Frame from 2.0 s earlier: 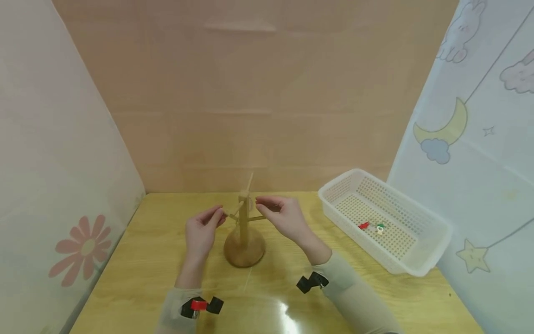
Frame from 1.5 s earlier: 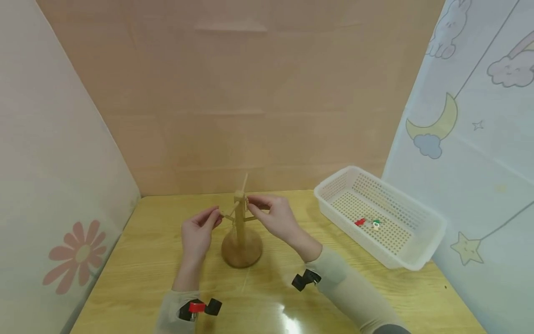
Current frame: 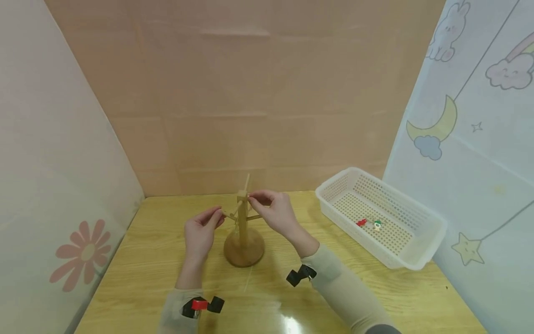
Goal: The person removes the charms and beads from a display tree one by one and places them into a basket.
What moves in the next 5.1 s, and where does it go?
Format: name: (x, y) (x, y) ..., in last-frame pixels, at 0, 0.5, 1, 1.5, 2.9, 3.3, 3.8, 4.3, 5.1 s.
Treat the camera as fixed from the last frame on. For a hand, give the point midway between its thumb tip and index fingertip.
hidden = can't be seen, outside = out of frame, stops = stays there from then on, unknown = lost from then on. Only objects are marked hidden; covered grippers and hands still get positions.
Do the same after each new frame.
pink charm on ring: (249, 205) (250, 205) (250, 204) (250, 204) (249, 202) (249, 200) (251, 196) (251, 195) (252, 190)
right hand: (251, 200) (250, 198) (252, 197) (251, 198) (252, 193) (251, 190) (252, 186) (252, 183) (254, 177)

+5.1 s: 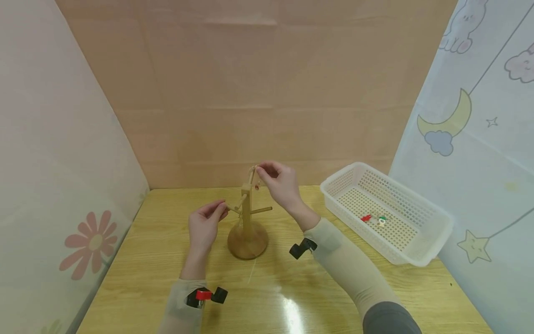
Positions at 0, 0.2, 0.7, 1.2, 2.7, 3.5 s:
pink charm on ring: (256, 182) (255, 181) (256, 178) (258, 176) (326, 187) hidden
right hand: (259, 168) (259, 167) (260, 164) (263, 163) (337, 174) unknown

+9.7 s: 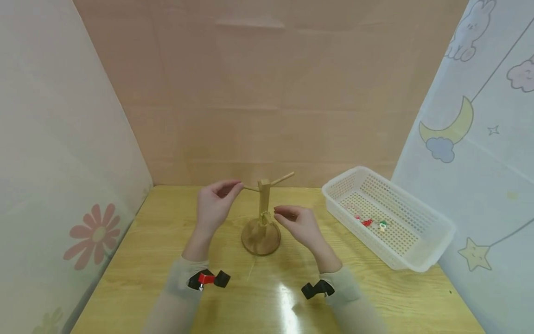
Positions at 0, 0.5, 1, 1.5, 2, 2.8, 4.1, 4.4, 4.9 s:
gold charm on ring: (264, 218) (264, 218) (264, 219) (264, 219) (265, 220) (268, 222) (278, 227) (287, 223) (302, 217)
right hand: (278, 214) (271, 215) (272, 216) (272, 217) (273, 218) (276, 219) (289, 225) (298, 221) (313, 215)

